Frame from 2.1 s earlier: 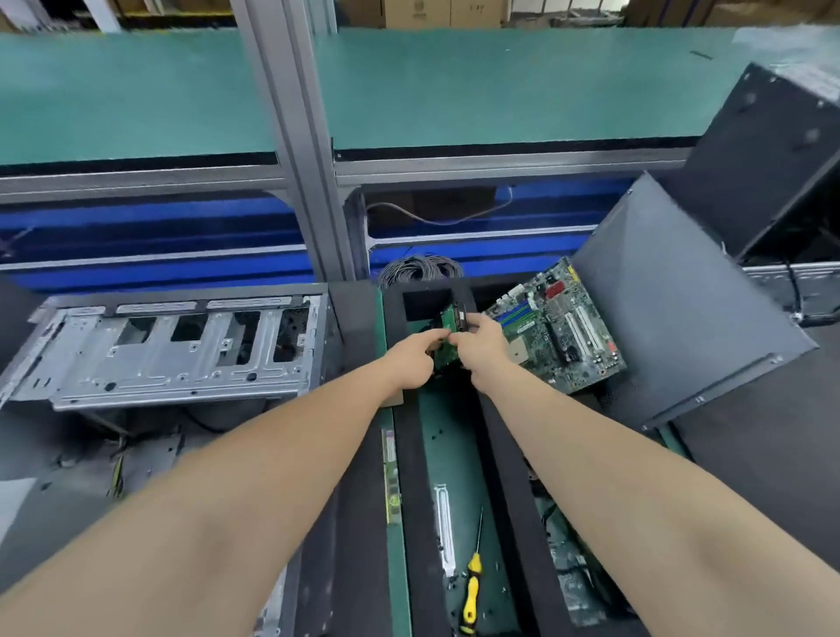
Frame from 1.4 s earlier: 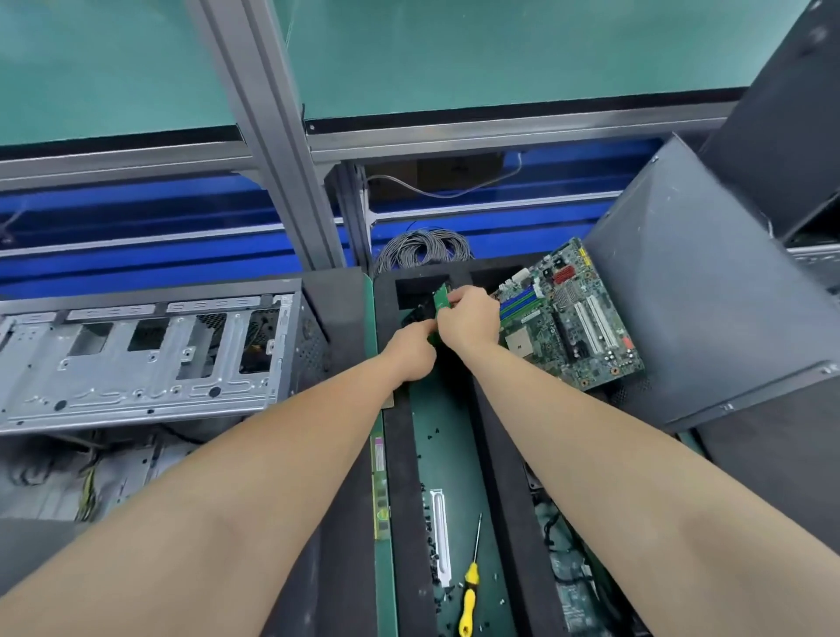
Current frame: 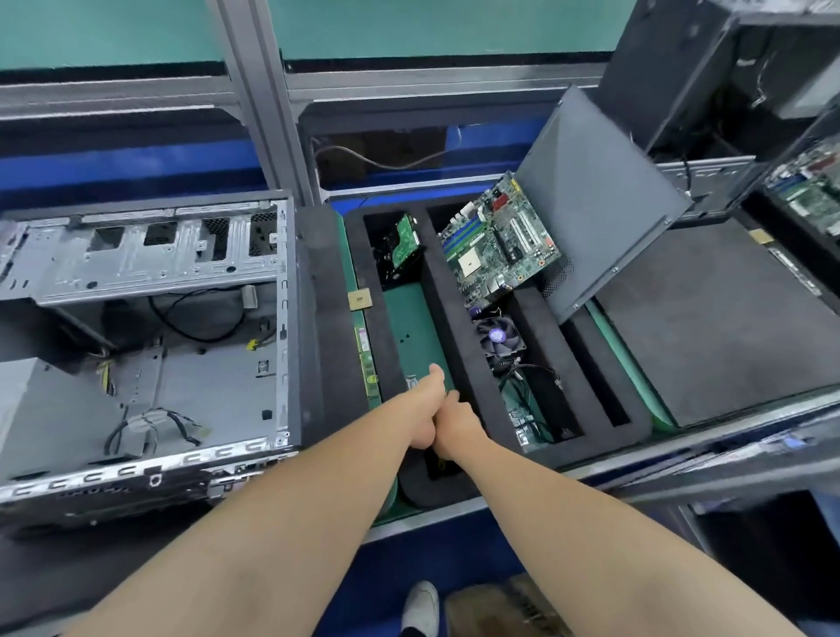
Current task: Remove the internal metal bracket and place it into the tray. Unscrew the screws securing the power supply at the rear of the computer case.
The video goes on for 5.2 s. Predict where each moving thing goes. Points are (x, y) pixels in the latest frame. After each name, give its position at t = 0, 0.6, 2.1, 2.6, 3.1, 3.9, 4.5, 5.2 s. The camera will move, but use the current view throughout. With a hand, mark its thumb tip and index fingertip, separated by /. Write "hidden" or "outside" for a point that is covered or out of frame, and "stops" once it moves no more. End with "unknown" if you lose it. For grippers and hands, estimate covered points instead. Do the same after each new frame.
yellow and black screwdriver: hidden (414, 313) (273, 326) outside outside outside outside outside
open metal computer case: (147, 352) (147, 352) (164, 393) (117, 422) (63, 459) stops
left hand: (439, 364)/(443, 402) (405, 300)/(421, 294) outside outside outside/(27, 436) outside outside outside
right hand: (436, 431)/(456, 401) (404, 318)/(406, 317) (259, 327)/(291, 321) outside outside outside outside outside

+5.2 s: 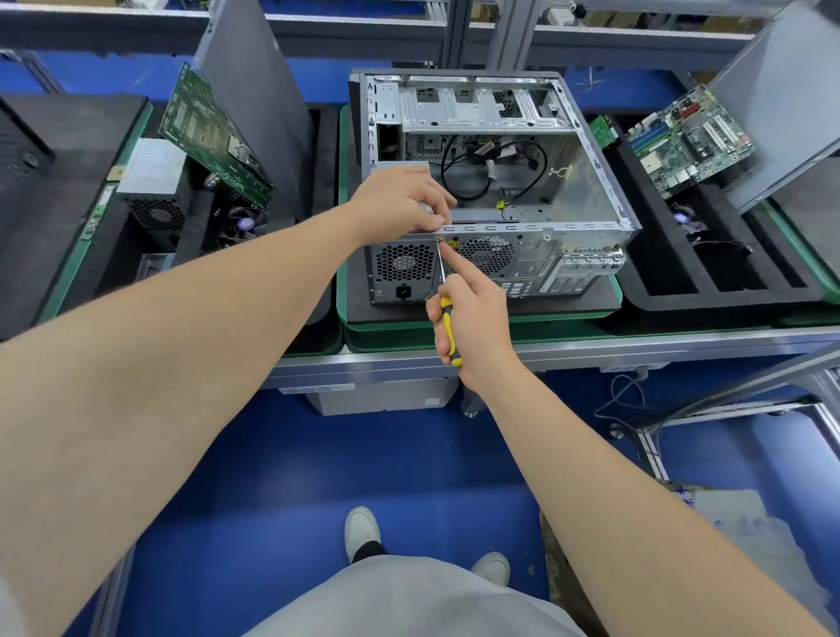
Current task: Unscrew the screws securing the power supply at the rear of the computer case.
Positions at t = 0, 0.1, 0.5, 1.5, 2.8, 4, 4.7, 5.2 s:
yellow and black screwdriver: (448, 318) (444, 317) (445, 311) (456, 299) (453, 298) (453, 297) (443, 261) (454, 303)
left hand: (436, 219)/(442, 229) (436, 222)/(441, 229) (414, 247)/(438, 231) (432, 241)/(443, 227) (440, 240)/(441, 229) (431, 254)/(442, 228) (437, 251)/(440, 228) (437, 246)/(441, 229)
right hand: (449, 290)/(439, 244) (448, 291)/(438, 243) (438, 286)/(419, 274) (441, 274)/(428, 266) (441, 273)/(424, 266) (444, 277)/(432, 280) (447, 285)/(450, 284) (439, 274)/(418, 273)

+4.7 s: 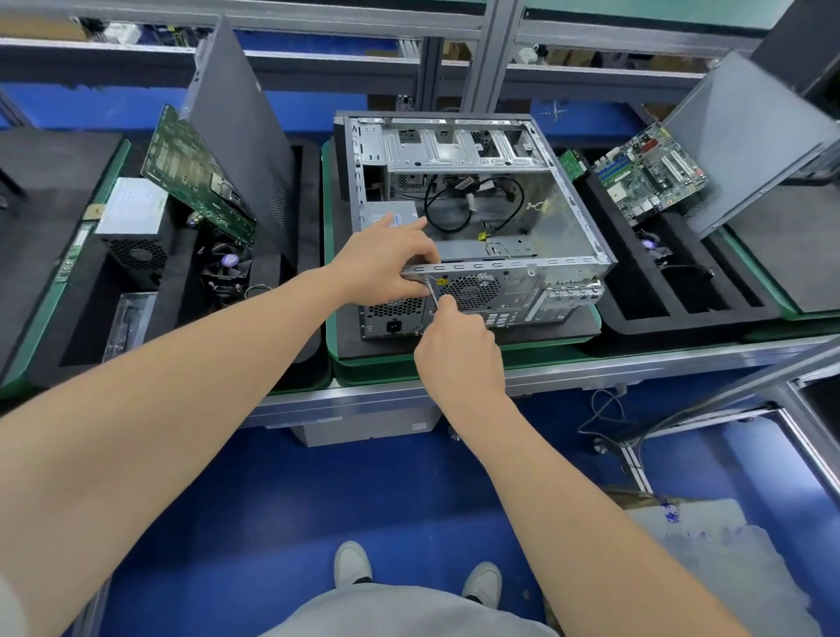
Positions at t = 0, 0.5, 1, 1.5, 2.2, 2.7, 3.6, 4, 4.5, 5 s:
yellow and black screwdriver: (434, 298) (447, 340) (436, 300) (447, 341) (435, 296) (446, 341) (436, 296) (450, 337) (437, 300) (452, 337)
right hand: (439, 322)/(442, 320) (431, 312)/(411, 312) (451, 312)/(428, 307) (445, 319)/(418, 327) (440, 316)/(438, 315) (443, 316)/(419, 324) (442, 323)/(444, 304) (445, 314)/(422, 324) (448, 311)/(430, 325) (452, 313)/(429, 333)

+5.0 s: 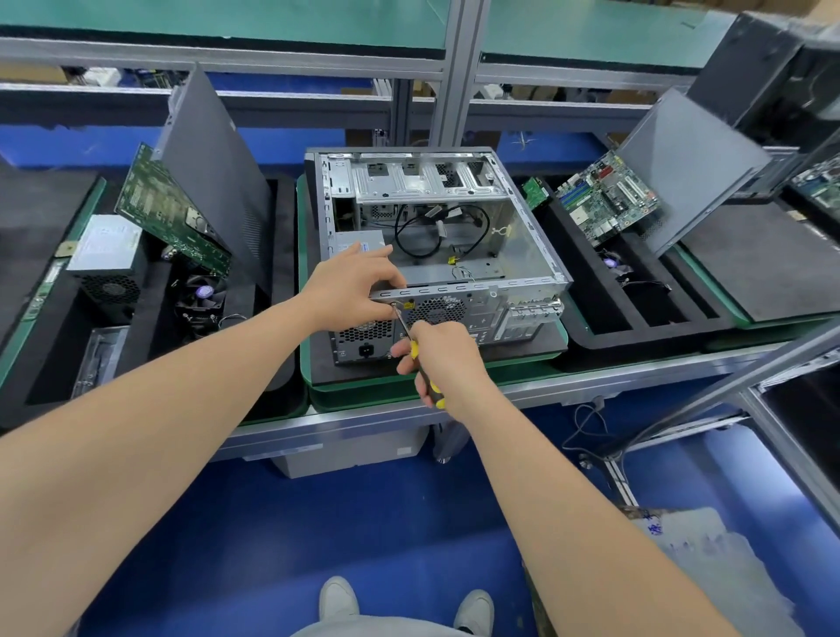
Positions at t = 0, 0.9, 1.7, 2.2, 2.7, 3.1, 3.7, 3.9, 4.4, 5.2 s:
yellow and black screwdriver: (419, 359) (403, 319) (423, 356) (402, 324) (413, 354) (412, 370) (412, 362) (418, 357) (414, 370) (416, 374)
left hand: (398, 310)/(401, 292) (395, 311)/(401, 292) (397, 309)/(400, 290) (398, 308)/(401, 290) (394, 307)/(402, 289) (397, 308)/(400, 290) (399, 310)/(401, 290) (400, 321)/(403, 290) (392, 308)/(402, 290) (358, 320)/(367, 321)
right hand: (418, 336)/(397, 355) (412, 336)/(414, 332) (400, 329)/(392, 337) (405, 337)/(410, 340) (404, 333)/(380, 328) (411, 339)/(386, 340) (404, 332)/(390, 334) (401, 328)/(380, 328) (406, 333)/(385, 336) (394, 332)/(386, 328)

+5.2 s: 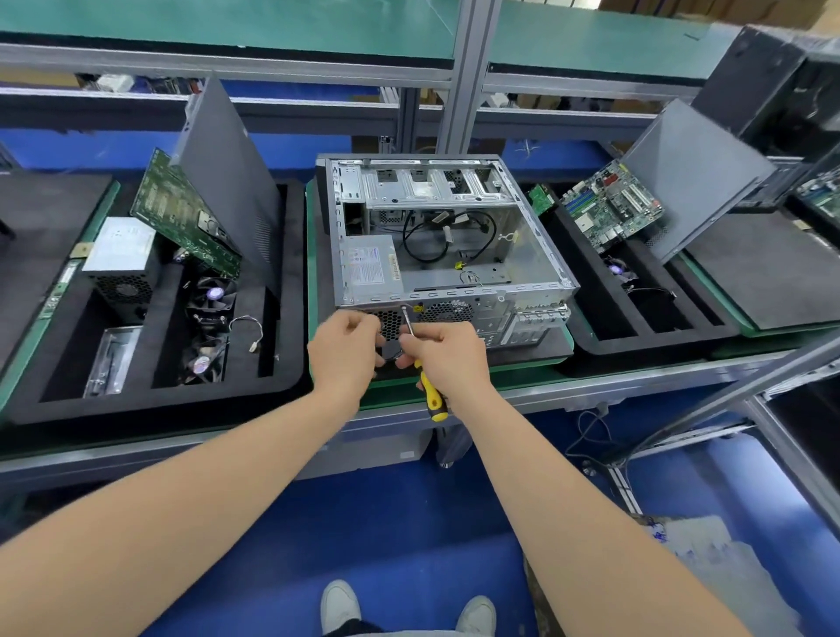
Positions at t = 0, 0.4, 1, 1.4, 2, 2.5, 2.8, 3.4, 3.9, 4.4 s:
yellow and black screwdriver: (425, 376) (422, 379) (419, 382) (417, 368) (424, 364) (418, 369) (420, 363) (418, 377) (522, 386) (626, 355)
left hand: (369, 322)/(378, 323) (413, 307)/(423, 317) (409, 314)/(420, 316) (410, 317)/(421, 319) (411, 318)/(420, 314) (409, 311)/(419, 313) (403, 315)/(420, 313) (409, 315)/(420, 319) (530, 331)/(539, 337) (631, 310)/(638, 316)
right hand: (404, 334)/(396, 330) (402, 333)/(396, 331) (404, 333)/(398, 344) (406, 335)/(393, 344) (417, 333)/(410, 348) (403, 333)/(402, 352) (408, 335)/(386, 348) (406, 349)/(385, 365) (515, 360)/(506, 373) (623, 332)/(612, 342)

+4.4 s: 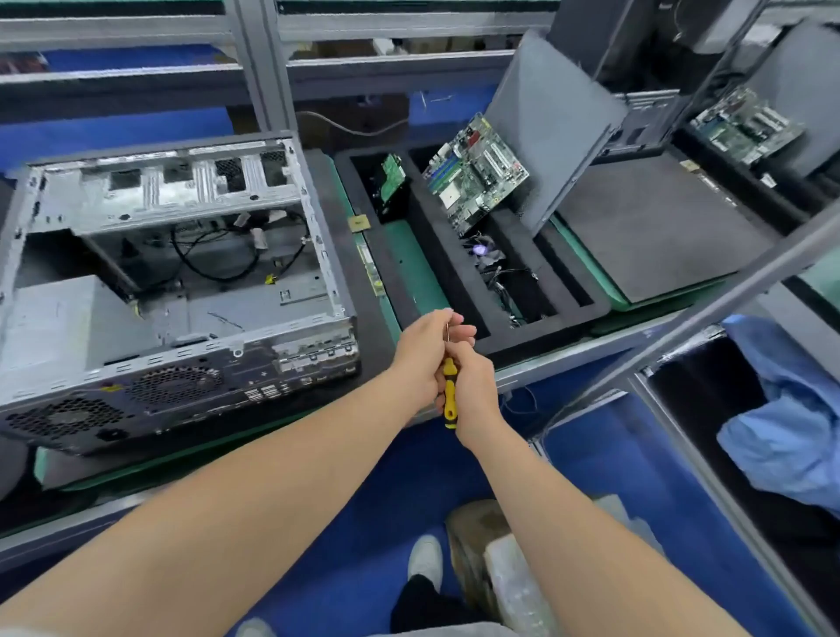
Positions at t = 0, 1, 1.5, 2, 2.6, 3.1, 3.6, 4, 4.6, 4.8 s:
yellow and black screwdriver: (449, 378) (439, 317) (184, 322) (21, 504) (28, 510) outside outside (21, 498) outside (11, 423)
left hand: (453, 319)/(462, 325) (429, 268)/(440, 258) (137, 230)/(164, 229) outside/(7, 421) outside/(20, 425) outside/(34, 418) outside/(33, 418) outside/(39, 424) outside/(31, 425) outside/(30, 420)
right hand: (445, 348)/(433, 363) (435, 287)/(419, 308) (150, 273)/(131, 308) outside (8, 480)/outside outside (5, 452)/(13, 467) outside (6, 453)/(0, 472) (35, 469)/(44, 430)

